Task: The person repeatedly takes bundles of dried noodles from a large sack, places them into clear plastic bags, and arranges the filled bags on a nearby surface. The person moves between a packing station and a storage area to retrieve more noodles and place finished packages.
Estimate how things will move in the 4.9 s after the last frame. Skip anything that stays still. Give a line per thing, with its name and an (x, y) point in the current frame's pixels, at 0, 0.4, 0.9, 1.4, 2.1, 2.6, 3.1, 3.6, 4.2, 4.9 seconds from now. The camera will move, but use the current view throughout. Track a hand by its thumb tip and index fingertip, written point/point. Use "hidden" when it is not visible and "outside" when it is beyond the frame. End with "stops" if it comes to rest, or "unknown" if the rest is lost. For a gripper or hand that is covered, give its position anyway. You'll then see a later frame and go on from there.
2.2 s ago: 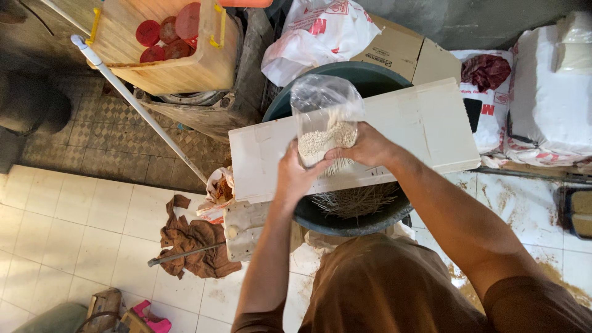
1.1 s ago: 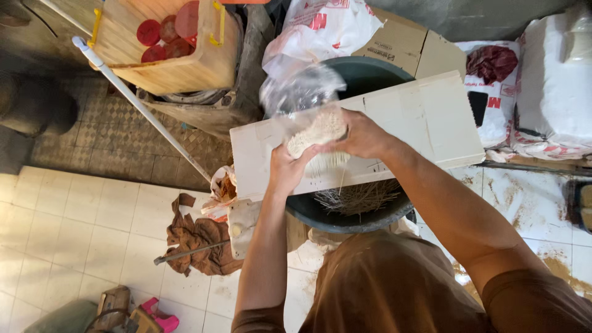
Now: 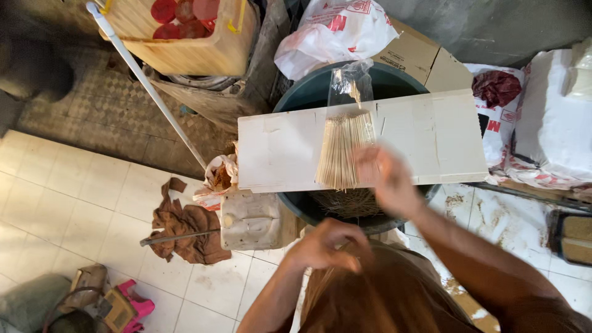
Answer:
clear bag of dried noodles: (345, 143) (345, 143) (345, 143) (345, 143) (345, 143) (345, 143) (349, 146) (346, 149) (329, 136) (326, 135)
left hand: (354, 271)/(365, 256) (393, 268)/(396, 255) (368, 238)/(368, 206) (368, 221)/(356, 193) (409, 247)/(382, 221) (372, 304)/(366, 290) (340, 143)/(322, 146) (344, 140)/(331, 125) (336, 146)/(319, 122) (331, 149)/(317, 127)
right hand: (365, 176)/(354, 159) (402, 245)/(349, 222) (354, 207)/(349, 194) (357, 206)/(354, 185) (347, 224)/(313, 195) (384, 263)/(365, 227) (354, 134)/(375, 116) (345, 147)/(354, 125) (337, 153)/(347, 125) (330, 149)/(342, 118)

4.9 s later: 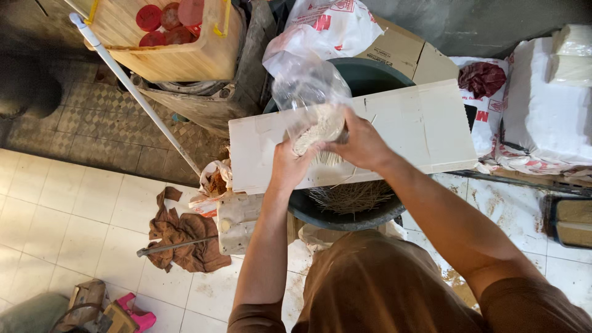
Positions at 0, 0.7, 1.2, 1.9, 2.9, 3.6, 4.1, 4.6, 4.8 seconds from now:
clear bag of dried noodles: (317, 130) (316, 136) (320, 141) (335, 140) (326, 126) (332, 133) (326, 130) (355, 152) (395, 200)
left hand: (323, 144)/(309, 123) (321, 145)/(303, 124) (325, 157)/(310, 131) (337, 159)/(307, 129) (330, 143)/(311, 123) (333, 152)/(326, 138) (330, 147)/(316, 128) (350, 143)/(340, 130) (381, 189)/(375, 169)
right hand: (322, 144)/(332, 112) (320, 148)/(327, 126) (329, 146)/(329, 126) (338, 154)/(339, 126) (329, 143)/(334, 124) (342, 143)/(343, 130) (336, 145)/(338, 130) (367, 129)/(359, 121) (393, 171)/(386, 160)

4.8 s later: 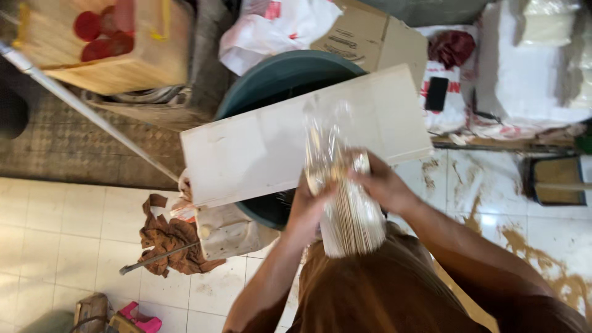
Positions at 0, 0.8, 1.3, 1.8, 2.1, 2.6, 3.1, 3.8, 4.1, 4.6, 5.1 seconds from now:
clear bag of dried noodles: (347, 203) (298, 136) (341, 100) (346, 120) (298, 133) (292, 143) (327, 164) (514, 272) outside outside (552, 49)
left hand: (337, 190)/(332, 168) (284, 154)/(292, 152) (361, 223)/(354, 179) (336, 167)/(316, 107) (322, 150)/(318, 136) (295, 158)/(292, 144) (322, 153)/(312, 141) (514, 252)/(511, 217) (590, 208)/(571, 193) (564, 137)/(538, 135) (548, 40)/(516, 32)
right hand: (347, 171)/(343, 157) (315, 154)/(319, 114) (377, 45)/(358, 41) (380, 80)/(364, 76) (339, 114)/(322, 93) (303, 160)/(298, 135) (329, 170)/(321, 146) (513, 254)/(502, 214) outside outside (566, 63)/(558, 65)

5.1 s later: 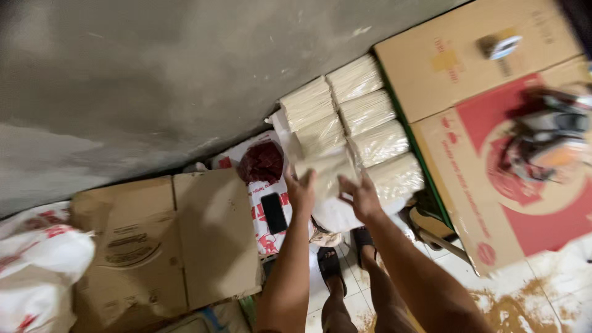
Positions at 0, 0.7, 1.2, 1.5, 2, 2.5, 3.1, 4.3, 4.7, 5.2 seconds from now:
clear bag of dried noodles: (326, 171) (316, 127) (317, 144) (317, 144) (317, 144) (317, 144) hidden hidden hidden hidden
left hand: (314, 169)/(288, 161) (303, 135)/(291, 129) (307, 179)/(288, 165) (306, 240)/(268, 215) outside outside outside outside outside outside
right hand: (346, 178)/(346, 172) (309, 141)/(309, 118) (322, 176)/(331, 144) (317, 236)/(329, 200) outside outside outside outside outside outside

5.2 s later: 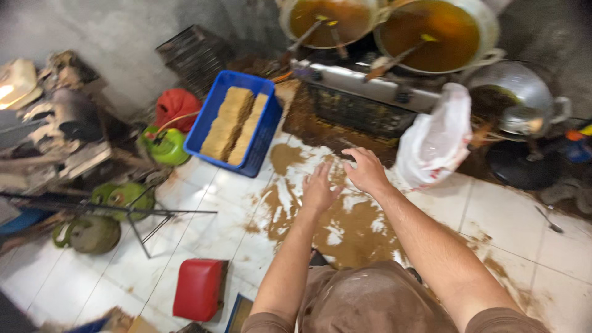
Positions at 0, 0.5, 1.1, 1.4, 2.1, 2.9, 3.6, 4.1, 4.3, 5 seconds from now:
left hand: (343, 189)/(329, 160) (250, 163)/(233, 149) (166, 138)/(163, 144) (154, 138)/(148, 144) (160, 141)/(156, 143) (209, 106)/(205, 92) (308, 150)/(320, 138) (325, 148)/(334, 139) (327, 147)/(334, 141) (317, 211)/(335, 208)
right hand: (346, 165)/(346, 153) (248, 147)/(245, 137) (175, 116)/(172, 113) (168, 120)/(163, 114) (167, 144)/(163, 136) (211, 110)/(211, 99) (307, 149)/(319, 140) (328, 145)/(336, 133) (329, 145)/(333, 136) (332, 207)/(332, 207)

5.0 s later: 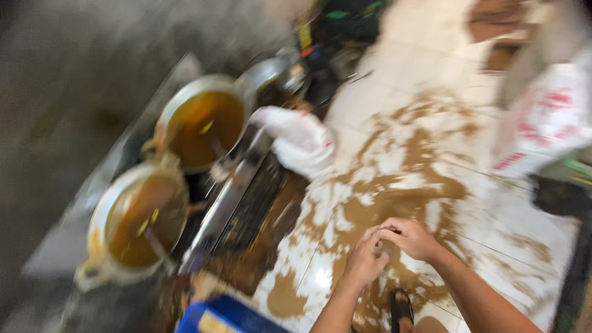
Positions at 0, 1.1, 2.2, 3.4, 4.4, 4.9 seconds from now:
clear bag of dried noodles: hidden hidden hidden (556, 115) outside outside
white sack with red print: (546, 120) (546, 120) (530, 129) (550, 104) stops
left hand: (389, 254)/(385, 232) (549, 80)/(571, 59) (567, 79)/(574, 81) (550, 60)/(546, 58) outside outside
right hand: (382, 235)/(380, 235) outside (529, 129)/(527, 135) (551, 113)/(551, 120) outside outside

